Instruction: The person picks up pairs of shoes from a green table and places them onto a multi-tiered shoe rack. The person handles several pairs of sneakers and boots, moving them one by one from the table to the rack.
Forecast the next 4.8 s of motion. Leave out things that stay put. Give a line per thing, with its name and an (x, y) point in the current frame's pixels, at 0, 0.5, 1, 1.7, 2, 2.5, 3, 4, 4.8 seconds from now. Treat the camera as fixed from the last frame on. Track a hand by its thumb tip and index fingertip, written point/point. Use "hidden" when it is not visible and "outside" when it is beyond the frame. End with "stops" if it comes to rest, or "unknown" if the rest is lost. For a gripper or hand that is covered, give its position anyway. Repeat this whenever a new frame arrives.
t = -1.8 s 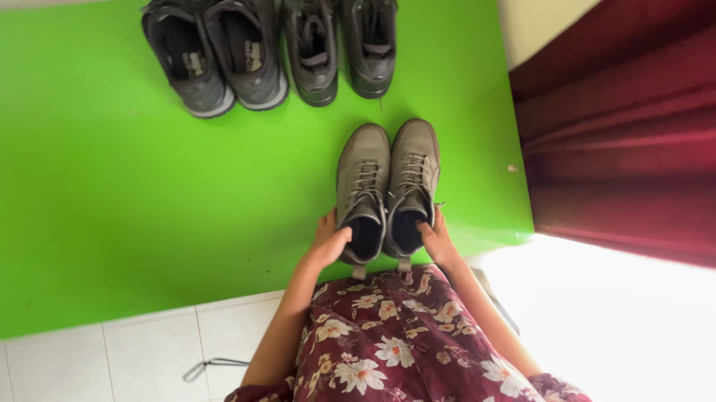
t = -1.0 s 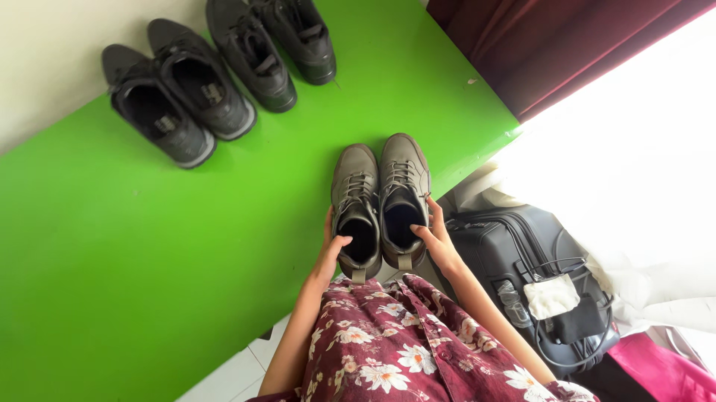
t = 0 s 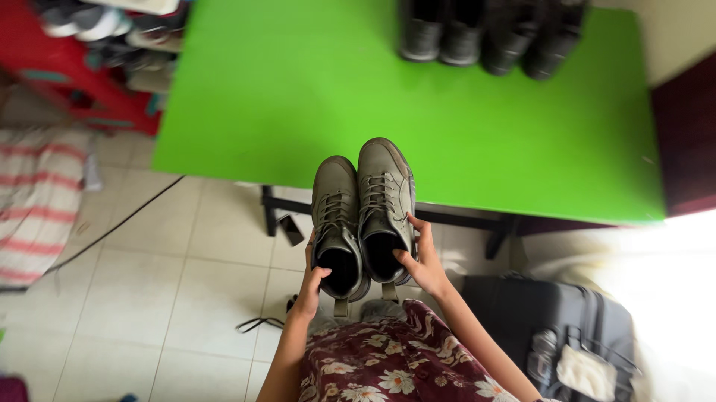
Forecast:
olive lace-up boot: (337, 226) (173, 262) (73, 251) outside outside (1, 121) (51, 114) (145, 120) (152, 100)
olive lace-up boot: (386, 208) (225, 230) (143, 214) (48, 138) (39, 121) (35, 116) (64, 103) (154, 102) (163, 97)
left hand: (325, 270)/(322, 246) (178, 310)/(160, 270) (89, 293)/(68, 260) outside outside outside/(9, 131) (36, 136)/(51, 126) (140, 118)/(150, 120) (135, 89)/(148, 93)
right hand: (396, 253)/(409, 217) (250, 267)/(259, 226) (172, 245)/(180, 209) (80, 167)/(87, 137) (63, 151)/(81, 126) (51, 147)/(79, 131) (73, 136)/(97, 122) (160, 106)/(175, 95) (145, 97)/(171, 102)

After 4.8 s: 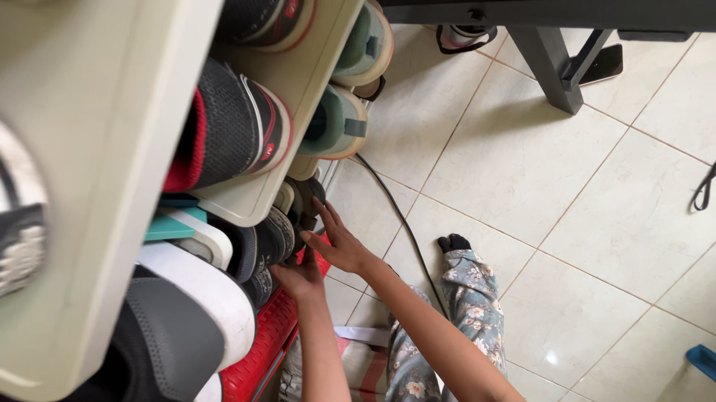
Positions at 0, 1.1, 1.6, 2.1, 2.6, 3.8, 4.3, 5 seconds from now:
olive lace-up boot: (293, 232) (227, 275) (227, 275) (227, 275) (227, 275) hidden hidden hidden
olive lace-up boot: (307, 203) (249, 244) (249, 244) (249, 244) (249, 244) hidden hidden hidden
left hand: (268, 253)/(275, 236) (334, 351)/(300, 328) outside outside unknown
right hand: (303, 236)/(316, 196) (349, 378)/(357, 300) outside/(474, 395) outside unknown

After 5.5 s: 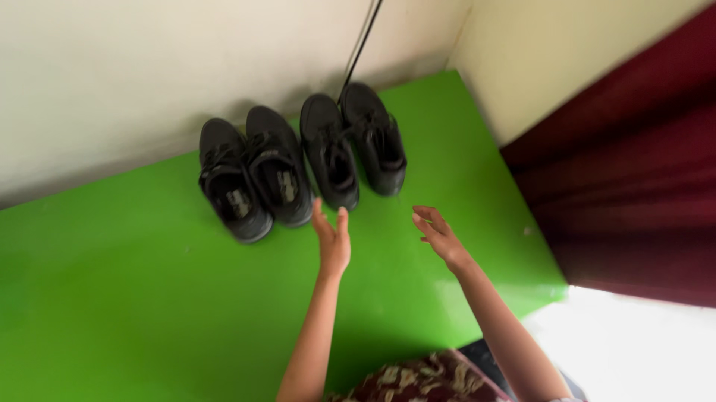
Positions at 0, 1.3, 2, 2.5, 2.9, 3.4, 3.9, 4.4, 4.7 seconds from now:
black leather boot: (329, 151) (354, 231) (360, 292) (356, 310) (336, 366) outside outside outside outside
black leather boot: (375, 136) (400, 216) (413, 297) (410, 307) (391, 336) outside outside outside outside
left hand: (341, 209)/(316, 197) (362, 279)/(338, 260) (357, 347)/(338, 315) (360, 366)/(334, 334) outside/(320, 395) outside outside outside outside
right hand: (416, 215)/(416, 208) (422, 261)/(428, 228) (429, 356)/(436, 315) (427, 361)/(430, 324) (424, 390)/(416, 351) outside outside outside outside

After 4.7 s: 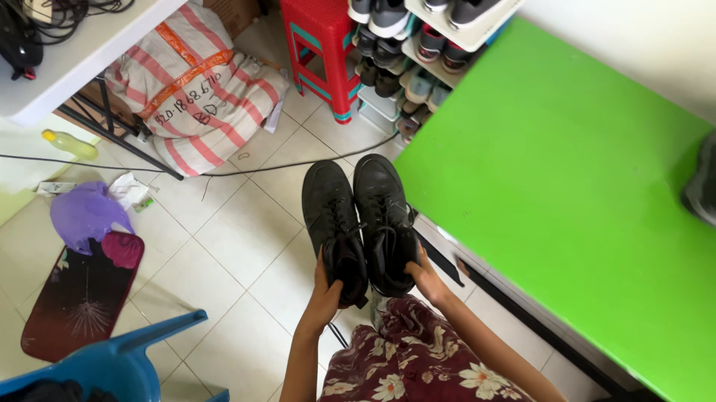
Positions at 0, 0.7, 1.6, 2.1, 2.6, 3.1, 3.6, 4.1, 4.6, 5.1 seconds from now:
black leather boot: (333, 229) (269, 123) (291, 77) (309, 87) (335, 104) (339, 105) (359, 97) stops
black leather boot: (385, 223) (320, 138) (311, 85) (323, 96) (350, 108) (359, 112) (371, 110) (378, 114) (386, 95) (386, 95)
left hand: (337, 284)/(323, 248) (261, 161)/(258, 134) (263, 93)/(274, 80) (286, 92)/(295, 87) (316, 108)/(324, 106) (336, 103)/(341, 100) (343, 92)/(353, 100) (348, 98)/(355, 100) (334, 104)/(343, 104) (297, 70)/(312, 65)
right hand: (407, 267)/(415, 233) (327, 170)/(345, 157) (294, 113)/(319, 107) (302, 116)/(325, 115) (335, 123)/(354, 117) (355, 115)/(369, 110) (357, 119)/(366, 124) (364, 115)/(374, 120) (339, 106)/(354, 116) (311, 93)/(327, 107)

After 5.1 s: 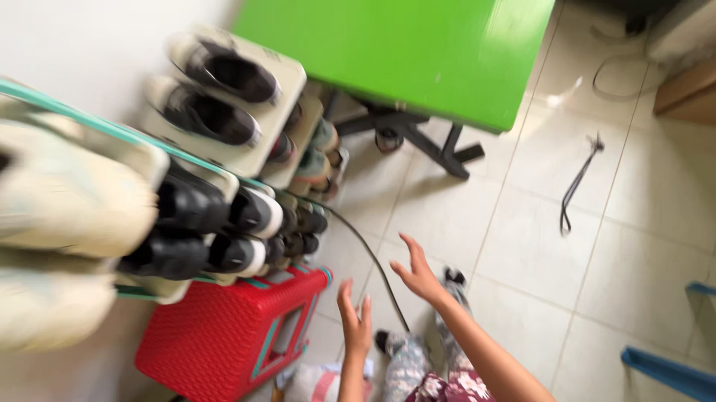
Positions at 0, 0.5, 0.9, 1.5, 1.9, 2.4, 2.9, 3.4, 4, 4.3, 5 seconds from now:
left hand: (367, 298)/(348, 281) (449, 311)/(423, 282) (601, 327)/(567, 286) (694, 191)/(661, 149) outside outside outside outside outside outside outside
right hand: (392, 264)/(401, 235) (470, 301)/(477, 263) (621, 301)/(625, 258) outside outside outside outside outside outside outside outside

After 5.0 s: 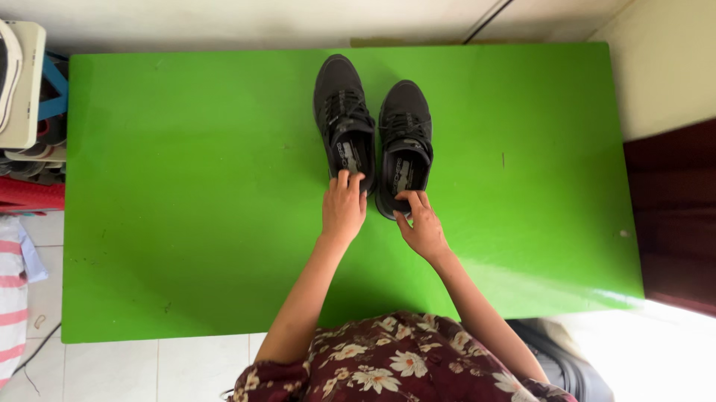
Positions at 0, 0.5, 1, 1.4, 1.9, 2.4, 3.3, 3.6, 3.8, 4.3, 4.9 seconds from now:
black sneaker with grey sole: (345, 125) (346, 192) (348, 207) (345, 211) (308, 256) (217, 341) outside outside outside outside outside
black sneaker with grey sole: (404, 150) (397, 203) (401, 203) (395, 199) (355, 224) (273, 289) (78, 375) (0, 370) outside outside outside
left hand: (363, 193)/(360, 176) (346, 268)/(346, 252) (339, 237)/(303, 211) (336, 244)/(321, 230) (306, 304)/(289, 285) outside/(200, 381) outside outside outside outside outside
right hand: (396, 214)/(400, 197) (383, 274)/(389, 260) (397, 244)/(430, 232) (405, 239)/(414, 217) (380, 265)/(378, 235) (299, 344)/(297, 302) outside/(93, 375) outside/(16, 366) outside outside outside

